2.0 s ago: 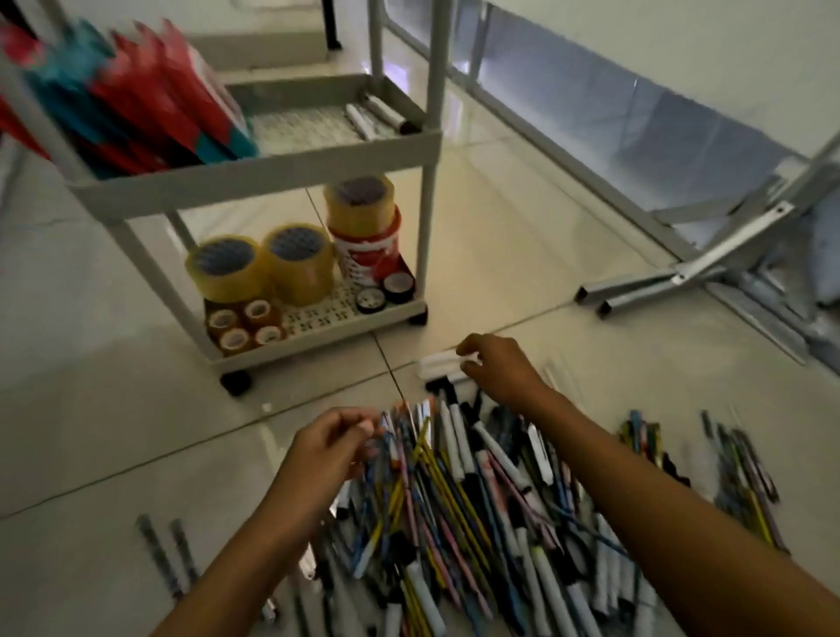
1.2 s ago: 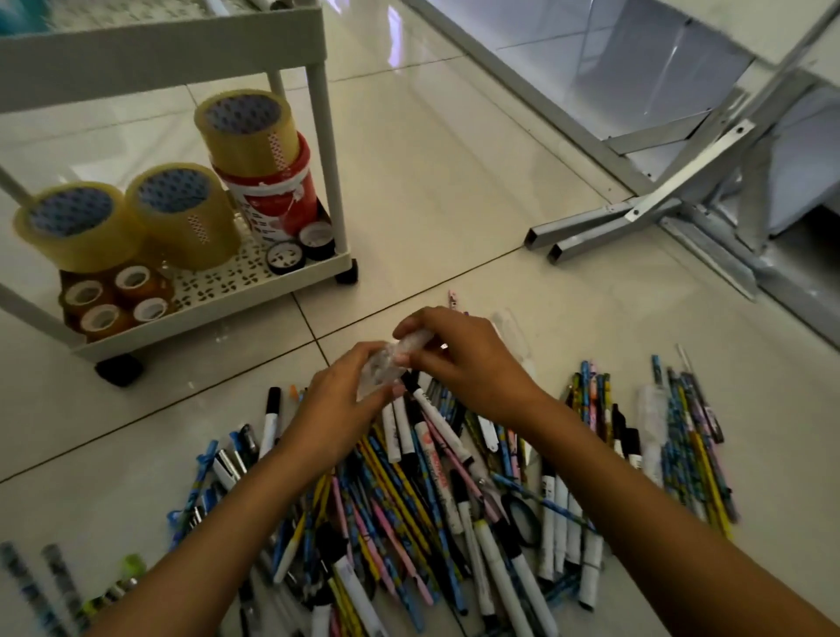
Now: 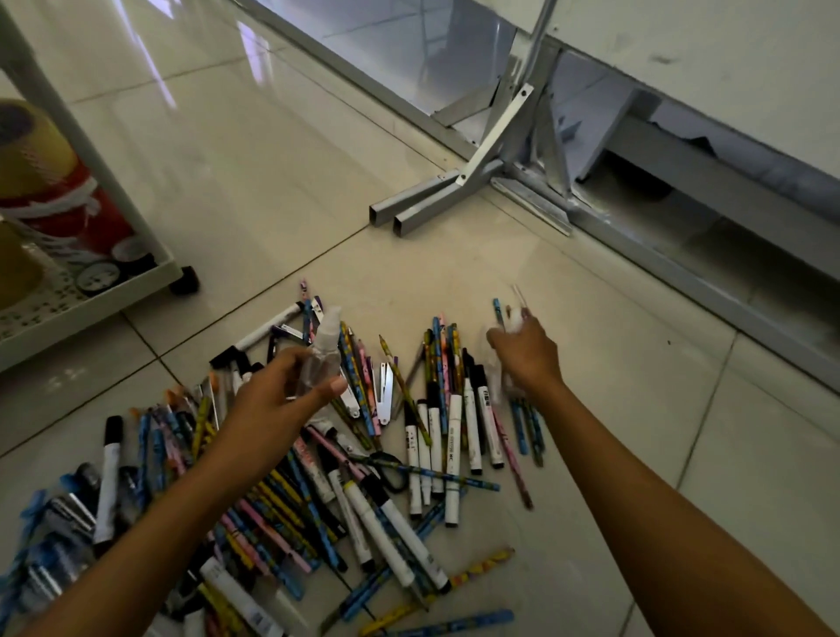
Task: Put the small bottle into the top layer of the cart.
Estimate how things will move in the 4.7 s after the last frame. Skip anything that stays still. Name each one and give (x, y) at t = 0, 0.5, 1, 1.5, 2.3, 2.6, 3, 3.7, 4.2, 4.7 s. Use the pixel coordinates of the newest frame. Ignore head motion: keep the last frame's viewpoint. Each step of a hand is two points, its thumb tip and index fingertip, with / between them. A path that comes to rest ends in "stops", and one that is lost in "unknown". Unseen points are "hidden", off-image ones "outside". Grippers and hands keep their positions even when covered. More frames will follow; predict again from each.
small clear spray bottle: (322, 352) (311, 342) outside hidden hidden hidden hidden hidden hidden hidden
small clear spray bottle: (512, 323) (449, 336) outside hidden hidden hidden hidden hidden hidden hidden
small clear spray bottle: (500, 372) (488, 361) (97, 149) hidden hidden hidden hidden hidden hidden hidden
left hand: (346, 376)/(337, 355) (336, 359)/(328, 338) outside unknown
right hand: (493, 327)/(512, 323) (442, 321)/(451, 337) outside/(64, 156) unknown

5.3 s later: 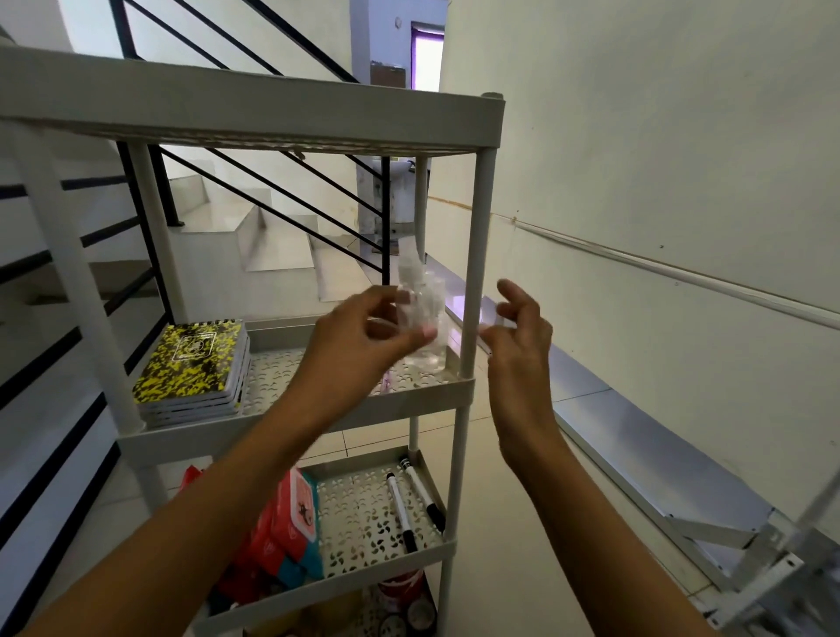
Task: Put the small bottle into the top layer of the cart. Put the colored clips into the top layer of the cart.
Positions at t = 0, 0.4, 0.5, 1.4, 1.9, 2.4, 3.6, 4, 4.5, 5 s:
small clear spray bottle: (412, 296) (438, 336) (438, 340) hidden hidden hidden hidden hidden hidden hidden
left hand: (433, 330)/(417, 302) (453, 364)/(426, 327) (454, 371)/(425, 332) outside outside outside outside outside outside outside
right hand: (468, 322)/(483, 291) (449, 360)/(454, 358) (448, 364)/(456, 362) outside outside outside outside outside outside outside

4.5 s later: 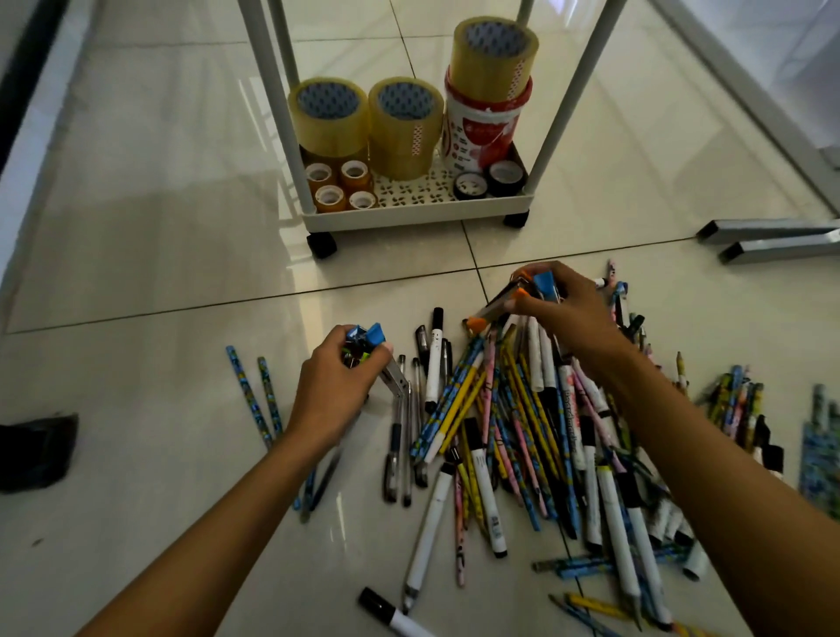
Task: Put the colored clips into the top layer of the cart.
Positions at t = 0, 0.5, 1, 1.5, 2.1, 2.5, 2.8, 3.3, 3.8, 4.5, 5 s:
green-tipped metal clip: (358, 357) (389, 316) (434, 216) hidden hidden hidden hidden hidden hidden hidden hidden
blue-tipped metal clip: (383, 357) (412, 321) (453, 263) hidden hidden hidden hidden hidden hidden hidden hidden
blue-tipped metal clip: (547, 292) (614, 273) (702, 133) hidden hidden hidden hidden hidden hidden hidden hidden
orange-tipped metal clip: (496, 306) (557, 267) (649, 41) hidden hidden hidden hidden hidden hidden hidden hidden
orange-tipped metal clip: (518, 284) (536, 254) (564, 135) hidden hidden hidden hidden hidden hidden hidden hidden
left hand: (386, 340)/(377, 338) (442, 287)/(438, 293) (517, 200)/(520, 209) unknown
right hand: (509, 300)/(515, 280) (563, 247)/(555, 231) (632, 86)/(561, 138) unknown

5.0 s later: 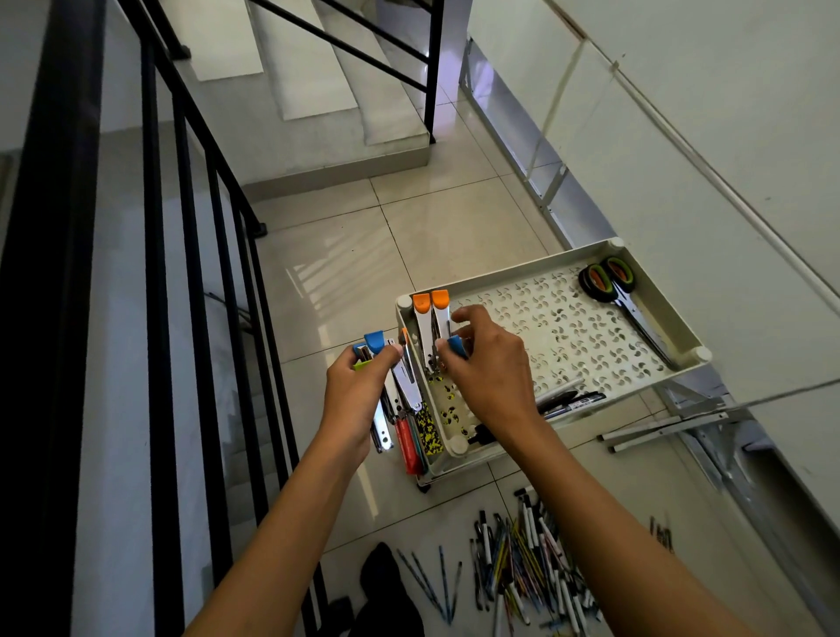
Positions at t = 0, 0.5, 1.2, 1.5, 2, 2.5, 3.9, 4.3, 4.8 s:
green-tipped metal clip: (374, 410) (372, 405) (360, 403) (364, 405) (364, 398) (377, 368) (380, 365) (413, 353) (401, 372)
blue-tipped metal clip: (386, 374) (385, 370) (370, 367) (376, 368) (376, 361) (395, 326) (393, 342) (446, 327) (495, 301)
blue-tipped metal clip: (458, 347) (452, 350) (482, 321) (471, 319) (460, 314) (467, 311) stops
orange-tipped metal clip: (408, 370) (404, 365) (385, 362) (388, 363) (391, 352) (419, 319) (476, 303) (491, 291) (491, 291)
left hand: (401, 344)/(400, 343) (401, 339)/(398, 337) (386, 340)/(383, 339) (390, 338)/(388, 337) (389, 332)/(387, 330) (420, 306)/(414, 301) (414, 317)/(401, 320) (451, 278)/(441, 288) (418, 346)/(398, 324)
right hand: (437, 337)/(455, 309) (433, 344)/(451, 323) (474, 323)/(489, 267) (465, 317)/(484, 266) (468, 322)/(466, 295) (409, 348)/(429, 292) (475, 315)/(478, 289) (455, 334)/(457, 303) (498, 314)/(499, 299)

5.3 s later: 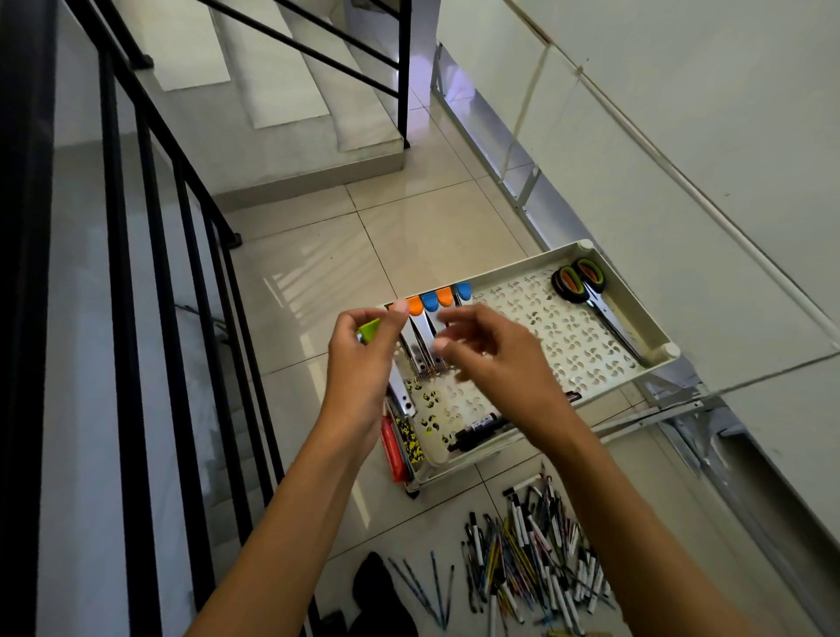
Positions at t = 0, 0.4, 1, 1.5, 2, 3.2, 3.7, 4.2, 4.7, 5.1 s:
green-tipped metal clip: (390, 370) (505, 301) (480, 309) (487, 306) (482, 309) (487, 307) (484, 300) (484, 300) (493, 306) (484, 308)
blue-tipped metal clip: (466, 297) (466, 297) (466, 297) (466, 297) (466, 297) (466, 297) (474, 316) stops
left hand: (409, 298)/(395, 310) (405, 287)/(376, 283) (392, 350)/(378, 323) (392, 355)/(382, 326) stops
right hand: (431, 351)/(433, 318) (499, 325)/(503, 314) (474, 329)/(486, 307) (496, 314)/(496, 303) (474, 327)/(488, 308) (496, 327)/(496, 302) (479, 333)/(482, 322) (478, 336)/(479, 320) (504, 324)/(504, 302) (496, 325)/(490, 307)

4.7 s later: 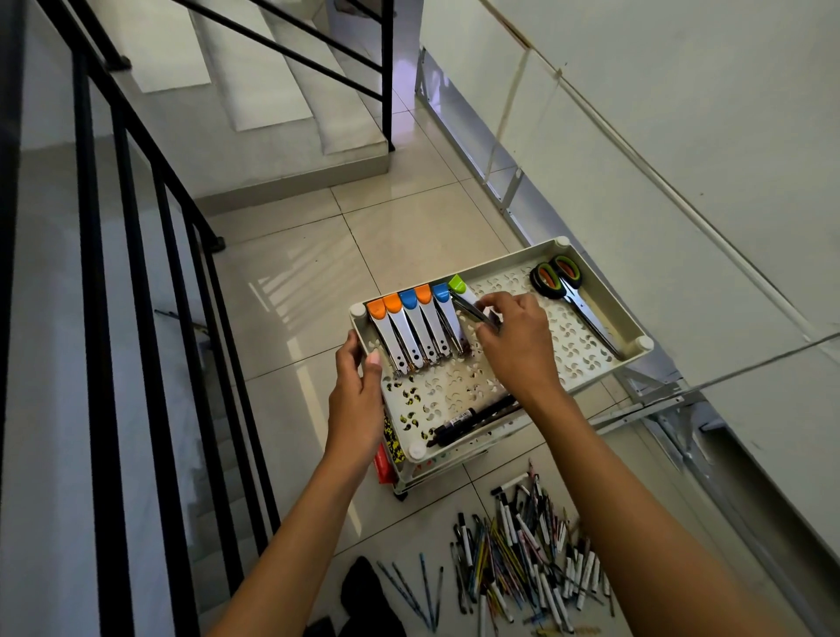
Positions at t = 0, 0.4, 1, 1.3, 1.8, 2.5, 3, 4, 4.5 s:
green-tipped metal clip: (471, 302) (463, 303) (460, 306) (462, 308) (496, 337) hidden hidden hidden hidden
purple-tipped metal clip: hidden hidden hidden hidden hidden (568, 540) (568, 540) (574, 540) (556, 528)
pink patterned pencil: hidden hidden hidden hidden hidden hidden (535, 486) (535, 486) (546, 499)
left hand: (374, 350)/(366, 325) (375, 349)/(366, 325) (374, 348)/(364, 323) (373, 350)/(360, 326) (368, 455)/(360, 434) (555, 559)/(556, 558) (538, 520)/(536, 516) (522, 506)/(523, 501) (533, 490)/(532, 489)
right hand: (483, 320)/(484, 298) (476, 321)/(469, 303) (459, 341)/(461, 306) (463, 332)/(468, 305) (629, 416)/(619, 399) (612, 564)/(610, 561) (557, 535)/(566, 530) (572, 541)/(569, 547) (548, 528)/(552, 529)

